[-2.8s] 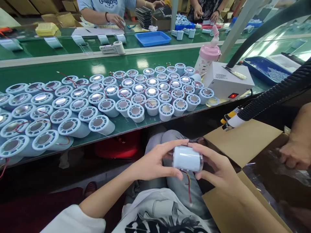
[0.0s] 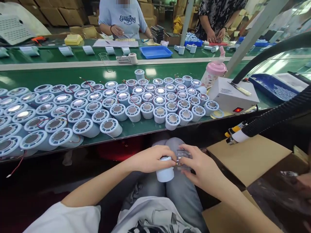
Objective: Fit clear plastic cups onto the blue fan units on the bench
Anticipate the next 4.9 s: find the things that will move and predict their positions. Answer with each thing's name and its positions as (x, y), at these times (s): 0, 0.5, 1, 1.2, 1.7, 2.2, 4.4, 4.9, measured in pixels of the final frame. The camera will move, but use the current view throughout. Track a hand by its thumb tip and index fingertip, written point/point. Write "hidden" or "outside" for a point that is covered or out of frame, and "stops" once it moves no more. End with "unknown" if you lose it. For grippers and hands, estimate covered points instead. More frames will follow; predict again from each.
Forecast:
light blue fan unit: (165, 170) (177, 164) (180, 163) (181, 165) (182, 167) (184, 168) (150, 64) (147, 67)
clear plastic cup: (184, 160) (185, 165) (189, 166) (190, 167) (191, 169) (193, 171) hidden hidden
left hand: (177, 164)/(177, 166) (180, 183)/(185, 154) (182, 182)/(185, 149) (181, 187)/(188, 150) (179, 189)/(190, 152) (179, 192)/(191, 153) (160, 87)/(151, 88) (175, 126)/(170, 113)
right hand: (185, 168)/(180, 165) (191, 157)/(194, 170) (190, 178)/(188, 160) (192, 180)/(190, 159) (195, 173)/(191, 158) (197, 157)/(192, 166) unknown

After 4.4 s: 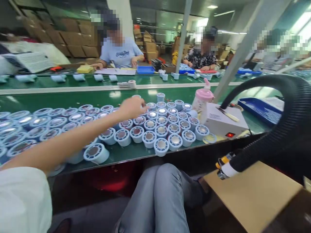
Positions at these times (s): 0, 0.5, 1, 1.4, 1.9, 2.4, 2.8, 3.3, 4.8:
light blue fan unit: (161, 147) (161, 147) (162, 156) (157, 204) (163, 196) (169, 200) (169, 213) (171, 217) (210, 194)
clear plastic cup: hidden hidden outside (184, 195) (174, 196) (178, 203) (180, 215) (182, 219) (220, 204)
left hand: (151, 114)/(143, 115) (166, 154)/(162, 139) (163, 163)/(162, 148) (164, 180)/(169, 191) (173, 216)/(175, 185) (172, 226)/(178, 182) outside/(181, 190) outside/(182, 195) (206, 211)/(213, 186)

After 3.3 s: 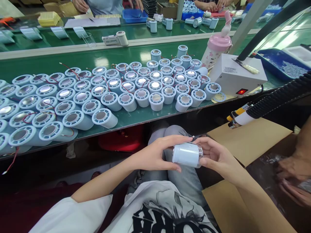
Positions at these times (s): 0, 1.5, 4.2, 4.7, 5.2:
light blue fan unit: (186, 155) (215, 139) hidden hidden hidden
light blue fan unit: (104, 118) (104, 118) (104, 118) (128, 140) (136, 147)
clear plastic cup: (194, 156) (223, 145) hidden hidden hidden
left hand: (182, 176)/(194, 140) (213, 150)/(220, 132) (98, 139)/(86, 143) (116, 133)/(123, 131) (136, 132)/(141, 137)
right hand: (196, 160)/(193, 146) (229, 138)/(218, 146) unknown

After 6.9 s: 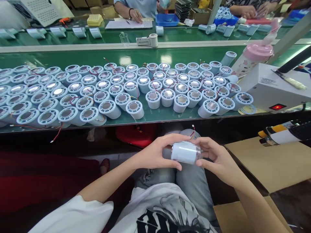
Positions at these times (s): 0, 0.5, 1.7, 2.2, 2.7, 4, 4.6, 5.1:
light blue fan unit: (184, 153) (186, 154) (233, 143) (250, 144) (246, 159) hidden (160, 47) (160, 47)
light blue fan unit: (135, 109) (135, 109) (135, 109) (135, 109) (135, 109) hidden (133, 111) (168, 144)
clear plastic cup: (192, 154) (194, 155) (234, 152) (249, 150) (252, 166) hidden hidden hidden
left hand: (183, 174)/(191, 139) (183, 175)/(193, 139) (233, 150)/(239, 134) (246, 153)/(253, 136) (246, 173)/(249, 149) unknown
right hand: (194, 162)/(192, 145) (197, 152)/(193, 145) (240, 143)/(224, 146) (252, 144)/(237, 146) (263, 180)/(252, 152) (267, 177)/(268, 178) unknown

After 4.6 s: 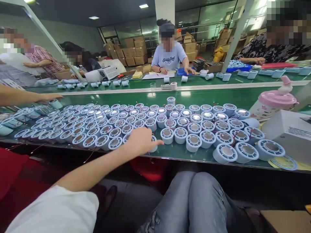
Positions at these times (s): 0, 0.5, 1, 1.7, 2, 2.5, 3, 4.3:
light blue fan unit: (152, 144) (179, 189) (194, 199) (212, 210) (215, 207) (219, 216) (222, 219) (222, 217)
clear plastic cup: hidden (212, 205) (226, 203) (222, 217) (224, 214) (229, 223) stops
left hand: (165, 139)/(151, 135) (185, 170)/(188, 179) (204, 196)/(209, 200) outside/(222, 199) (215, 226)/(220, 190) outside/(229, 200) outside/(232, 203) outside/(227, 196)

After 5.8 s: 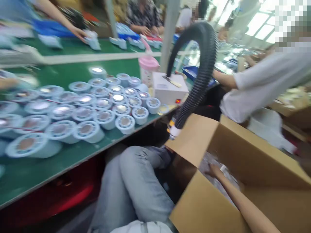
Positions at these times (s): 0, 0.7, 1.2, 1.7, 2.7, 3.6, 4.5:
light blue fan unit: (33, 146) (33, 146) (81, 222) (109, 203) (117, 206) (120, 208) (120, 211)
clear plastic cup: hidden hidden (127, 202) (124, 196) (129, 201) (132, 202) (132, 205)

